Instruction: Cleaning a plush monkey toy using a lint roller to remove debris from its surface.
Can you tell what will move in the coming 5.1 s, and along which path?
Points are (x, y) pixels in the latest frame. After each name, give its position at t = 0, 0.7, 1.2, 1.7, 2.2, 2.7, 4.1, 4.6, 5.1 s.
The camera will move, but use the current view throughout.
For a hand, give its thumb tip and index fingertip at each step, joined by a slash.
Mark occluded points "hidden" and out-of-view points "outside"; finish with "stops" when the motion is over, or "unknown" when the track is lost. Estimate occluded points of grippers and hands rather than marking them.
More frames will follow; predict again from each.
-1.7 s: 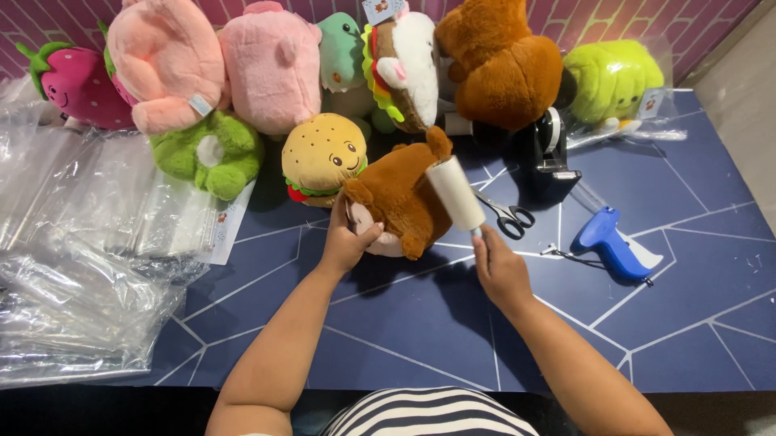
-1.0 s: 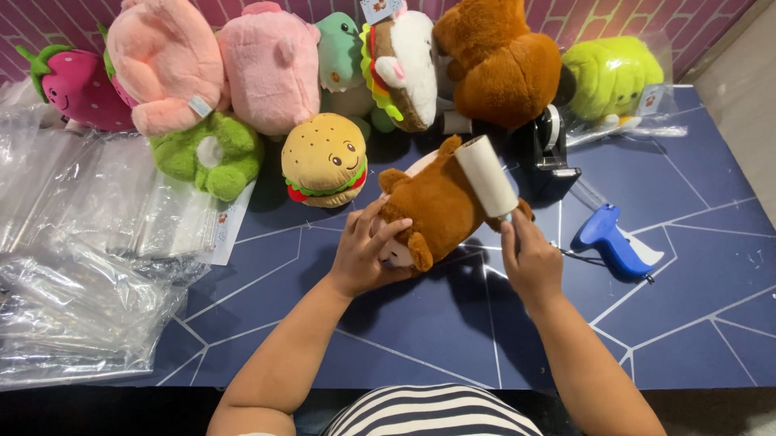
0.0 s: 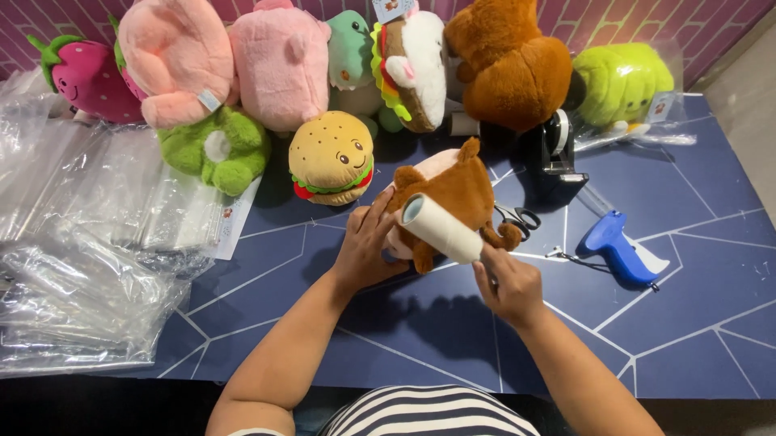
brown plush monkey: (441, 203) (429, 202) (430, 199) (436, 202) (436, 205) (436, 208) (425, 198) (418, 197) (423, 203)
white lint roller: (445, 230) (490, 187) (456, 218) (441, 239) (442, 241) (435, 249) (499, 180) (503, 172) (431, 223)
left hand: (408, 249)/(407, 206) (408, 253)/(393, 197) (407, 252)/(384, 192) (417, 250)/(379, 191) (414, 244)/(398, 199) (416, 248)/(401, 203) (405, 248)/(375, 192) (402, 240)/(363, 185) (383, 210)/(361, 186)
right hand: (479, 262)/(481, 241) (502, 232)/(505, 216) (483, 251)/(480, 232) (489, 241)/(485, 226) (487, 244)/(485, 230) (483, 250)/(479, 235) (511, 226)/(513, 207) (513, 220)/(518, 205) (465, 252)/(467, 237)

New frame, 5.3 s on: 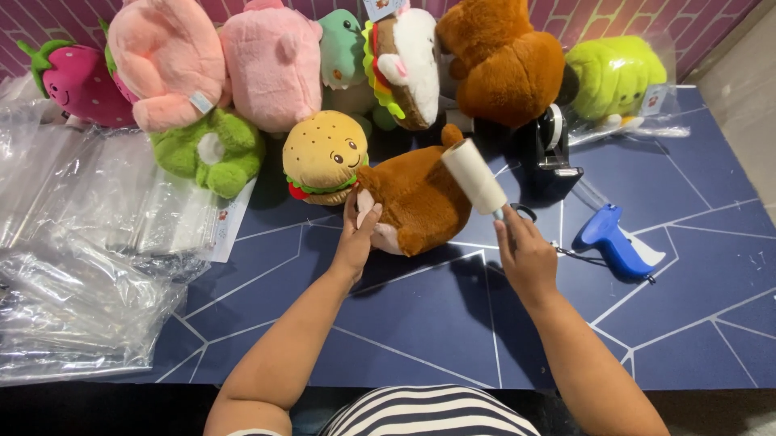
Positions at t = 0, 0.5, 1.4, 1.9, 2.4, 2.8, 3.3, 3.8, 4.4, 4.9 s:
brown plush monkey: (415, 201) (416, 195) (420, 195) (416, 192) (410, 191) (409, 194) (408, 213) (423, 208) (405, 218) (401, 221)
white lint roller: (475, 179) (432, 215) (489, 174) (436, 221) (491, 176) (452, 202) (472, 183) (481, 178) (462, 187) (478, 208)
left hand: (381, 202)/(353, 184) (365, 195)/(355, 188) (405, 245)/(365, 188) (400, 241)/(366, 189) (397, 235)/(357, 186) (397, 235)/(359, 187) (415, 258)/(362, 222) (408, 257)/(378, 182) (409, 255)/(371, 179) (393, 267)/(356, 189)
right hand: (497, 225)/(502, 209) (465, 246)/(466, 228) (503, 218)/(491, 206) (461, 260)/(467, 241) (497, 230)/(496, 213) (473, 242)/(474, 226) (493, 225)/(488, 212) (499, 217)/(489, 210) (489, 224)/(479, 216) (528, 201)/(518, 242)

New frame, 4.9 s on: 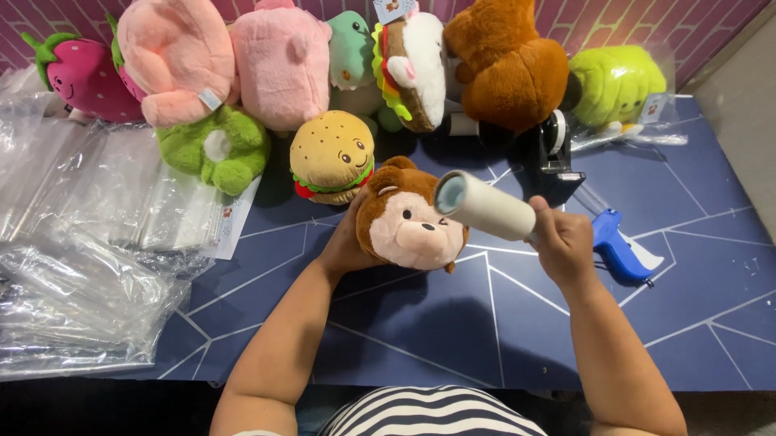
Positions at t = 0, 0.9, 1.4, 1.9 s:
brown plush monkey: (412, 218) (409, 216) (407, 193) (405, 191)
white lint roller: (489, 207) (442, 208) (428, 203) (394, 256)
left hand: (403, 263)/(368, 186) (397, 260)/(362, 182) (408, 238)/(353, 186) (387, 214)/(361, 184)
right hand: (539, 200)/(527, 241) (499, 175)/(520, 211) (505, 177)/(512, 221) (452, 214)/(466, 233)

